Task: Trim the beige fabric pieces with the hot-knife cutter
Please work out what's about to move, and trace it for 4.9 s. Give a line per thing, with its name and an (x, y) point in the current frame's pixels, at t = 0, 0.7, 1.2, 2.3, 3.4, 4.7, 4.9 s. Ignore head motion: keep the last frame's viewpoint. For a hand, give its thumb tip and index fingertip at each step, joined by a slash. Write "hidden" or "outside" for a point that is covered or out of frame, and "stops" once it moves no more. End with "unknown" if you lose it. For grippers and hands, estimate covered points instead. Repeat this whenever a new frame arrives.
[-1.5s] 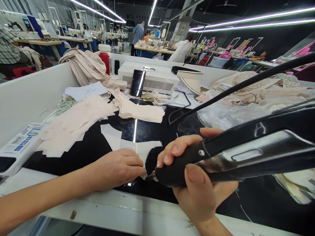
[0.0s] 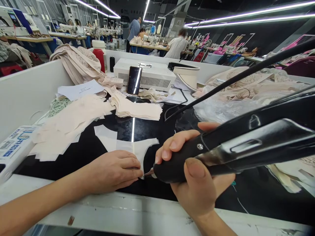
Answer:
black hot-knife cutter: (241, 143) (241, 140) outside (258, 134) (282, 137) (268, 137) (277, 136)
pale beige fabric piece: (127, 147) (127, 148) (130, 163) (124, 162) (122, 162) (124, 165) (125, 165)
left hand: (141, 178)/(144, 177) (140, 177)/(146, 175) (138, 198)/(142, 198) (158, 178)/(162, 172) (157, 177)/(163, 170) (147, 176)/(152, 173) (146, 175)/(152, 173)
right hand: (187, 154)/(204, 127) (181, 150)/(199, 127) (221, 142)/(243, 129) (201, 137)/(227, 135) (213, 141)/(236, 135) (205, 140)/(234, 133) (215, 140)/(236, 130)

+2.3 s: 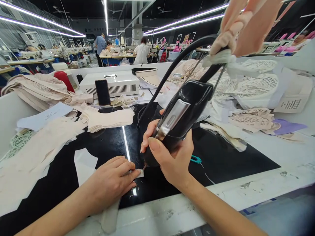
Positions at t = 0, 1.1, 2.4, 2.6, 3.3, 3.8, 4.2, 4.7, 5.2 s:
black hot-knife cutter: (175, 121) (184, 120) (179, 122) (180, 120) (158, 118) (167, 119) (168, 126) (177, 126) (183, 132)
left hand: (137, 181)/(141, 173) (136, 181)/(141, 172) (125, 184)/(131, 179) (125, 183)/(132, 178) (126, 181)/(133, 178) (125, 182)/(132, 180) (124, 183)/(133, 178) (125, 183)/(133, 178) (107, 188)/(127, 171)
right hand: (142, 135)/(162, 127) (148, 136)/(165, 125) (145, 136)/(164, 124) (148, 135)/(164, 121) (135, 132)/(148, 116) (141, 131)/(154, 115) (137, 144)/(150, 121) (146, 140)/(161, 119) (146, 148)/(163, 125)

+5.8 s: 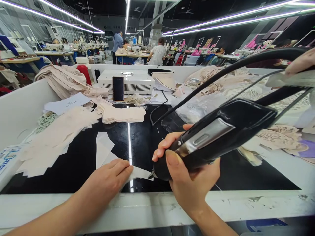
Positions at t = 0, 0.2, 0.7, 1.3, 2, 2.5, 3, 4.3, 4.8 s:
black hot-knife cutter: (210, 138) (211, 140) (207, 139) (177, 123) (170, 122) (168, 117) (157, 118) (195, 130) (195, 133)
left hand: (114, 177)/(131, 171) (122, 178)/(131, 171) (140, 201)/(138, 173) (144, 201)/(139, 173) (135, 197)/(133, 174) (135, 197)/(133, 176) (135, 196)/(133, 176) (121, 167)/(127, 159) (136, 187)/(141, 181)
right hand: (162, 147)/(187, 135) (160, 149)/(187, 134) (163, 148)/(181, 140) (142, 133)/(160, 123) (136, 133)/(156, 124) (134, 129)/(152, 121) (130, 127)/(147, 122) (158, 144)/(173, 129) (158, 147)/(172, 133)

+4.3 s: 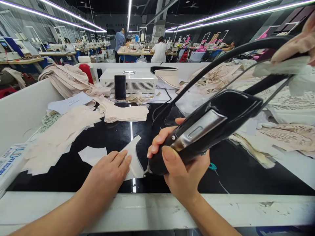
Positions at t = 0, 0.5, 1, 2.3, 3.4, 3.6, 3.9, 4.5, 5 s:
black hot-knife cutter: (202, 130) (202, 134) (203, 133) (189, 120) (179, 121) (190, 129) (192, 130) (195, 130) (196, 130)
pale beige fabric piece: (119, 163) (115, 167) (112, 164) (111, 162) (113, 170) (118, 186) (120, 193) stops
left hand: (123, 166)/(130, 159) (139, 188)/(144, 182) (131, 183)/(140, 176) (132, 182)/(141, 173) (133, 191)/(143, 179) (136, 195)/(140, 180) (131, 179)/(137, 172) (127, 176)/(135, 166) (129, 191)/(138, 175)
right hand: (162, 144)/(177, 129) (161, 148)/(176, 133) (160, 148)/(174, 136) (153, 130)/(169, 115) (145, 131)/(161, 125) (151, 142)/(168, 124) (152, 144)/(168, 131) (153, 147)/(169, 135) (152, 145)/(169, 124)

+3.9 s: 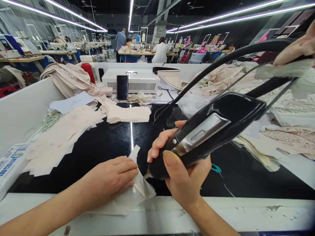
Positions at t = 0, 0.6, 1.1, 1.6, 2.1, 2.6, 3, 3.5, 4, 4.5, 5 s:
black hot-knife cutter: (205, 134) (213, 136) (214, 136) (213, 132) (197, 124) (187, 120) (190, 122) (203, 125) (205, 124) (197, 118) (175, 119)
pale beige fabric piece: (124, 195) (124, 194) (124, 194) (125, 193) (126, 192) (125, 191) (121, 191) (121, 193) (124, 196) (126, 194) (125, 182)
left hand: (136, 181)/(140, 174) (131, 178)/(138, 168) (132, 194)/(142, 177) (133, 194)/(141, 177) (135, 194)/(140, 178) (135, 189)/(139, 174) (131, 161)/(140, 162) (122, 164)/(135, 168) (122, 167)/(135, 171) (122, 166)/(136, 170) (124, 164)/(137, 166)
right hand: (162, 148)/(177, 134) (163, 151)/(179, 138) (163, 149)/(179, 127) (164, 143)/(179, 123) (153, 132)/(169, 128) (147, 130)/(163, 125) (148, 132)/(163, 126) (152, 135)/(169, 118) (151, 128)/(168, 112) (145, 122)/(163, 109) (144, 122)/(157, 113)

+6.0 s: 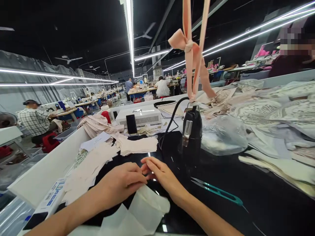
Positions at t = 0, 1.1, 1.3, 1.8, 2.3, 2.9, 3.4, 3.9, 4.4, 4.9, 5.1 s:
pale beige fabric piece: (139, 211) (128, 207) (127, 207) (129, 192) (129, 195) (134, 200) (133, 202) (133, 203) (134, 196) (133, 181) (133, 196)
left hand: (143, 180)/(146, 187) (123, 177)/(116, 192) (126, 172)/(120, 185) (117, 163)/(111, 178) (122, 165)/(115, 181) (129, 188)/(124, 191) (122, 178)/(121, 192) (123, 179)/(121, 192) (121, 175)/(120, 183) (113, 182)/(117, 186) (112, 189)/(117, 193)
right hand: (143, 159)/(140, 164) (125, 181)/(122, 189) (124, 182)/(122, 177) (146, 192)/(131, 181) (119, 199)/(122, 194) (122, 197)/(126, 202) (121, 202)/(126, 206) (122, 205)/(127, 210) (125, 198)/(135, 204) (150, 181)/(137, 181) (158, 195)/(144, 196)

